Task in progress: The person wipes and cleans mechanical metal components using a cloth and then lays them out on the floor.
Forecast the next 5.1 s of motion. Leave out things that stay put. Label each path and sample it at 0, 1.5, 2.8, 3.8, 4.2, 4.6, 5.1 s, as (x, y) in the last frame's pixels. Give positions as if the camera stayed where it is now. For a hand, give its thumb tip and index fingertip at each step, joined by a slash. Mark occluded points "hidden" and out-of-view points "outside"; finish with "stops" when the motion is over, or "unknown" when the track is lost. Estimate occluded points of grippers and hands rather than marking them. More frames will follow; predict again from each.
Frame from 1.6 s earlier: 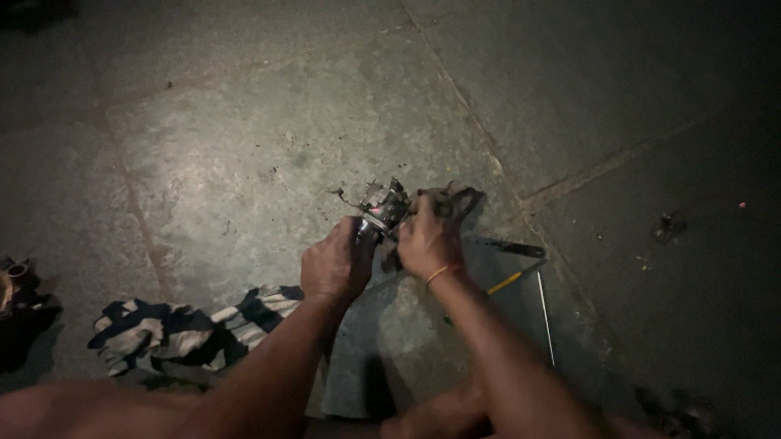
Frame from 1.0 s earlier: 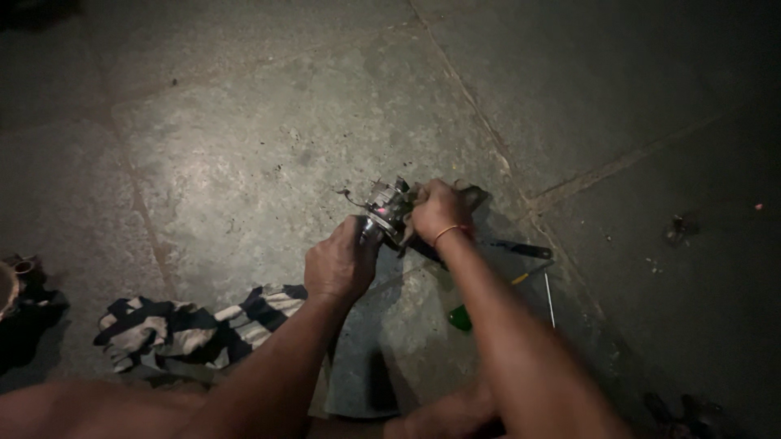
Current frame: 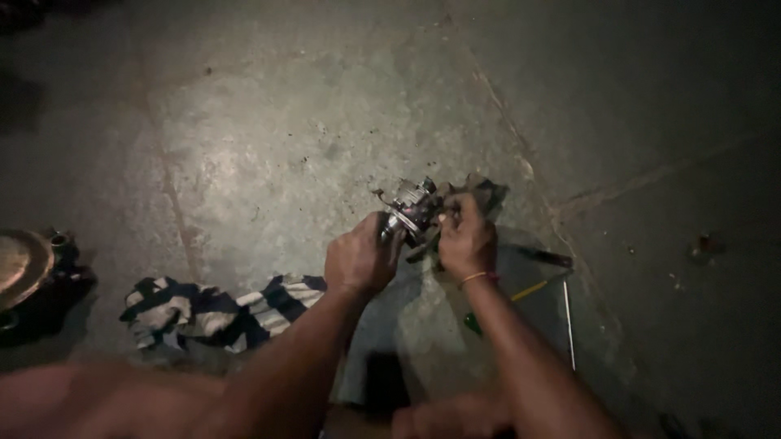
metal distributor assembly with shaft: (412, 211) (406, 216) (401, 220) (420, 178) (403, 200) (399, 204) (391, 200)
brown cleaning rag: (469, 201) (415, 184) (401, 184) (490, 208) (481, 213) (464, 202) (410, 207)
left hand: (403, 232)/(385, 226) (402, 234)/(389, 223) (402, 239)/(389, 229) (400, 195)/(414, 222) (381, 203)/(400, 237) (396, 235)/(381, 228) (399, 236)/(385, 230)
right hand: (444, 218)/(451, 205) (405, 194)/(398, 179) (404, 182)/(415, 172) (520, 174)/(515, 162) (510, 183)/(504, 175) (476, 179)/(475, 173) (415, 199)/(423, 180)

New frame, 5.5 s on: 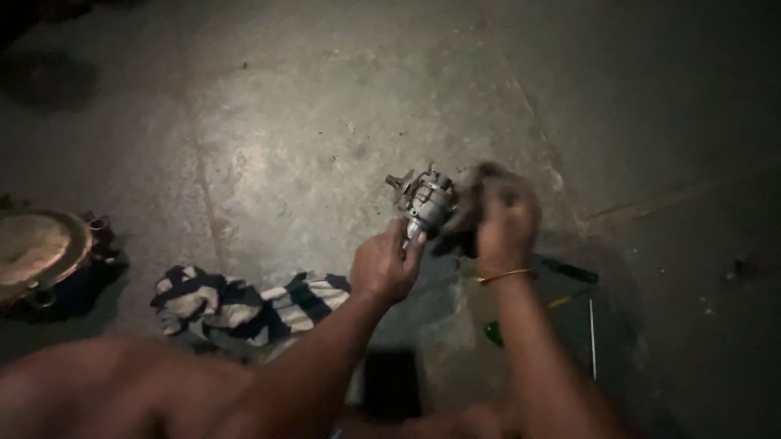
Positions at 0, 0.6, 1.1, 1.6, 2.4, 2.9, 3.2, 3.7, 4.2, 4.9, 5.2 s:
metal distributor assembly with shaft: (426, 202) (412, 207) (403, 193) (415, 204) (405, 198) (411, 201) stops
brown cleaning rag: (471, 207) (426, 197) (417, 210) (473, 213) (428, 211) (441, 212) (439, 210) (445, 209) (461, 204) (429, 240) (441, 197)
left hand: (421, 236)/(407, 225) (417, 243)/(404, 233) (407, 247)/(399, 232) (411, 234)/(401, 228) (409, 243)/(395, 219) (408, 239)/(394, 225) (414, 231)/(396, 225) (410, 234)/(397, 221) (414, 230)/(402, 224) (411, 239)/(400, 226) (413, 232)/(402, 222)
right hand: (482, 182)/(473, 183) (434, 175)/(448, 177) (421, 213)/(435, 182) (501, 183)/(484, 179) (429, 200)/(439, 188) (434, 213)/(436, 186) (439, 219)/(435, 186) (442, 209)/(450, 203) (472, 200)/(484, 189) (422, 251)/(421, 234) (448, 197)/(463, 178)

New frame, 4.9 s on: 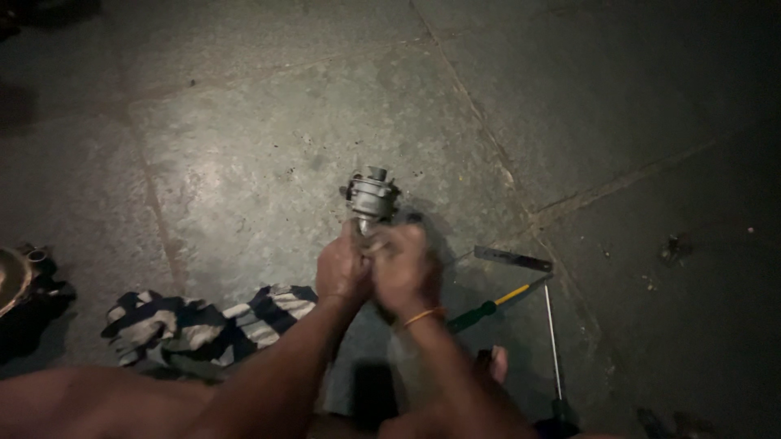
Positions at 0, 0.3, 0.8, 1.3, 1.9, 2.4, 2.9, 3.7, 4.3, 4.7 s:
metal distributor assembly with shaft: (371, 199) (370, 199) (362, 197) (366, 198) (373, 200) (384, 192) (355, 192) (347, 204) (363, 197) (368, 194)
brown cleaning rag: (388, 241) (397, 198) (384, 222) (401, 213) (434, 243) (428, 242) (427, 241) (344, 181) (403, 188) (387, 220)
left hand: (371, 242)/(360, 230) (372, 235)/(361, 226) (367, 232)/(355, 232) (374, 233)/(361, 228) (384, 234)/(358, 222) (372, 215)/(386, 221) (353, 216)/(344, 227) (352, 224)/(342, 206) (358, 225)/(348, 210) (357, 230)/(350, 209)
right hand: (382, 252)/(381, 236) (404, 198)/(417, 178) (380, 246)/(379, 225) (379, 238)/(388, 203) (428, 257)/(444, 241) (429, 256)/(444, 239) (427, 259)/(444, 241) (356, 186)/(347, 159) (405, 192)/(405, 181) (393, 238)/(378, 219)

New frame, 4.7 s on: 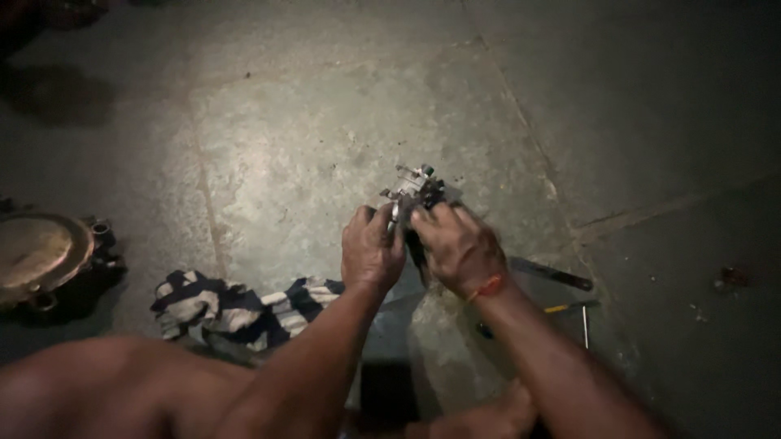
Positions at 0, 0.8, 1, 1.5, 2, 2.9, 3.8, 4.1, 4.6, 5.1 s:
metal distributor assembly with shaft: (414, 193) (405, 194) (409, 194) (402, 190) (413, 193) (415, 198) (385, 137) (373, 96) (363, 110) (350, 90)
brown cleaning rag: (432, 219) (444, 261) (450, 256) (438, 179) (443, 203) (510, 254) (401, 256) (428, 237) (407, 200) (297, 143)
left hand: (400, 227)/(395, 206) (404, 225)/(391, 218) (404, 227)/(393, 217) (405, 223)/(387, 220) (405, 219)/(386, 214) (415, 229)/(392, 216) (382, 180)/(379, 196) (372, 147)/(372, 169) (363, 150)/(358, 169) (350, 132)/(353, 139)
right hand: (436, 238)/(423, 217) (452, 254)/(454, 237) (453, 271)/(455, 249) (443, 170)/(452, 152) (438, 234)/(442, 200) (547, 234)/(536, 218) (382, 295)/(373, 275) (411, 256)/(408, 248) (388, 226)/(371, 205) (323, 152)/(322, 135)

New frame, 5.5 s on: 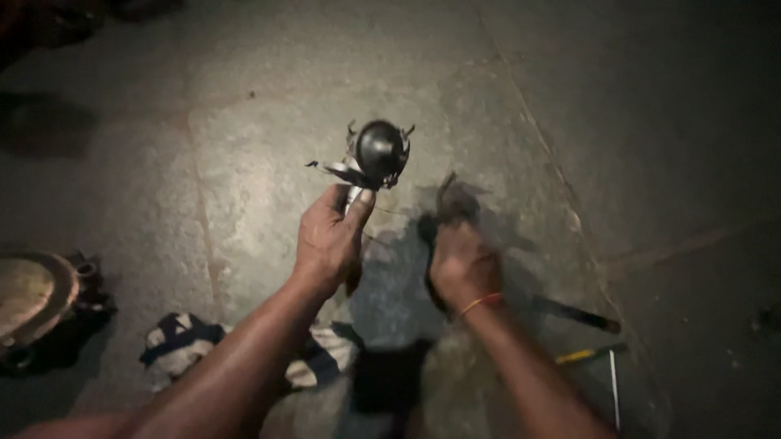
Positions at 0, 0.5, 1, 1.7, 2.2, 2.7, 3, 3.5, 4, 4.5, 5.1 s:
metal distributor assembly with shaft: (376, 159) (386, 205) (391, 215) (392, 217) (394, 209) (393, 213) (399, 219) (408, 220) (406, 225) (405, 213) (411, 197)
brown cleaning rag: (454, 207) (501, 176) (511, 242) (584, 176) (455, 250) (456, 237) (509, 255) (459, 215) (468, 238) (482, 252) (464, 252)
left hand: (367, 194)/(359, 194) (373, 229)/(363, 231) (379, 239)/(362, 229) (380, 240)/(365, 230) (379, 234)/(365, 233) (380, 236)/(365, 232) (385, 240)/(369, 237) (390, 244)/(373, 237) (390, 243)/(375, 238) (393, 239)/(374, 229) (401, 220)/(398, 241)
right hand: (442, 227)/(445, 217) (479, 218)/(477, 200) (490, 263)/(491, 240) (581, 207)/(588, 207) (433, 289)/(423, 266) (433, 260)/(437, 239) (507, 237)/(502, 227) (428, 234)/(440, 224) (470, 267)/(473, 256) (440, 291)/(457, 272) (444, 287)/(454, 270)

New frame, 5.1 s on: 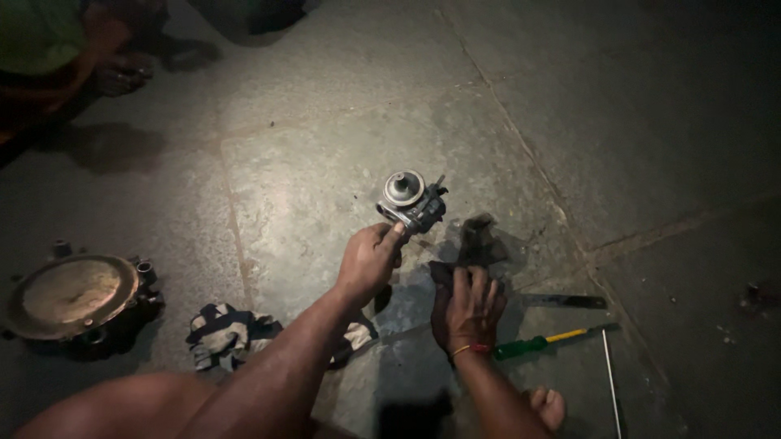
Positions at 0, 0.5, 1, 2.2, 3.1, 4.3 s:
metal distributor assembly with shaft: (410, 204) (368, 169) (330, 188) (322, 195) (316, 199) (316, 199)
brown cleaning rag: (466, 256) (477, 251) (479, 250) (482, 270) (471, 249) (497, 216)
small dark metal component: hidden hidden hidden outside (402, 254) (408, 242)
left hand: (402, 224)/(401, 244) (365, 195)/(370, 206) (324, 210)/(318, 219) (340, 233)/(315, 225) (381, 232)/(377, 232) (407, 262)/(379, 220)
right hand: (447, 287)/(456, 271) (447, 287)/(459, 265) (447, 287)/(458, 267) (721, 410)/(738, 400) (426, 239)/(444, 220) (495, 205)/(510, 199)

